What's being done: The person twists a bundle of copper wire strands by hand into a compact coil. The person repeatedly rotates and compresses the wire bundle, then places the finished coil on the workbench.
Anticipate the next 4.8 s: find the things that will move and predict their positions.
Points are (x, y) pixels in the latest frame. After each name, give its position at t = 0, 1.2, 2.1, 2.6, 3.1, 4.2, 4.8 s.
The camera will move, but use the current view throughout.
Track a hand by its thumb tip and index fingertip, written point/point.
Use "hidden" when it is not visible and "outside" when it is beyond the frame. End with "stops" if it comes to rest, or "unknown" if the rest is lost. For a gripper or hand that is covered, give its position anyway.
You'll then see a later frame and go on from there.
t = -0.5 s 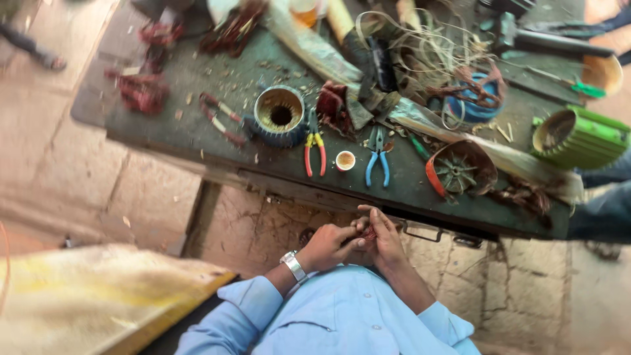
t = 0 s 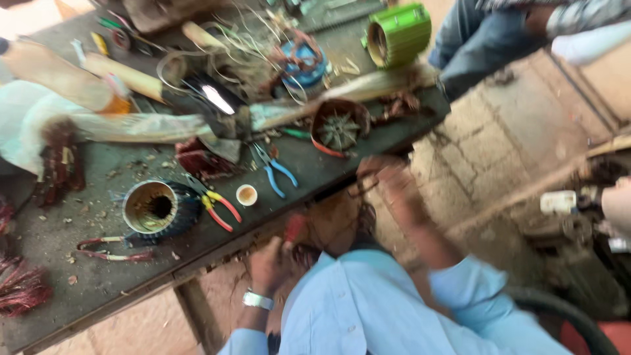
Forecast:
reddish copper wire bundle: (293, 233) (373, 187) (371, 189) (366, 203) (374, 193) (357, 184) (390, 153)
left hand: (293, 242)/(284, 248) (369, 198)/(366, 184) (368, 201)/(359, 196) (367, 214)/(358, 211) (377, 212)/(367, 206) (362, 194)/(354, 185) (400, 156)/(397, 155)
right hand: (384, 177)/(370, 168) (531, 50)/(520, 54) outside unknown

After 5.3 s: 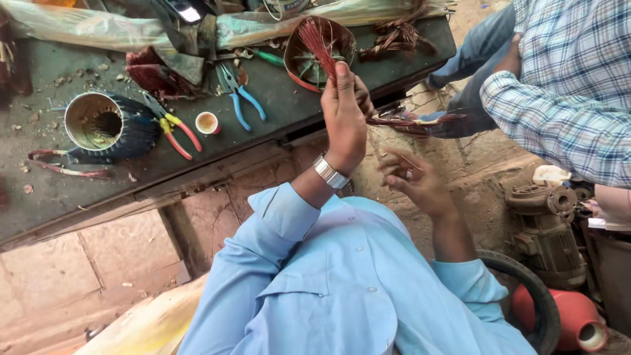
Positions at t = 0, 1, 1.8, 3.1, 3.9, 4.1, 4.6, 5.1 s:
reddish copper wire bundle: (335, 71) (417, 114) (403, 118) (252, 241) (16, 292) outside outside outside
left hand: (339, 62)/(351, 86) (448, 144)/(435, 112) (430, 149)/(417, 127) (258, 254)/(252, 255) (30, 279)/(41, 288) outside outside outside
right hand: (387, 180)/(385, 149) (423, 135)/(430, 106) (399, 139)/(399, 113) (300, 218)/(297, 211) (126, 255)/(124, 250) (67, 260)/(66, 256) outside outside/(3, 255)

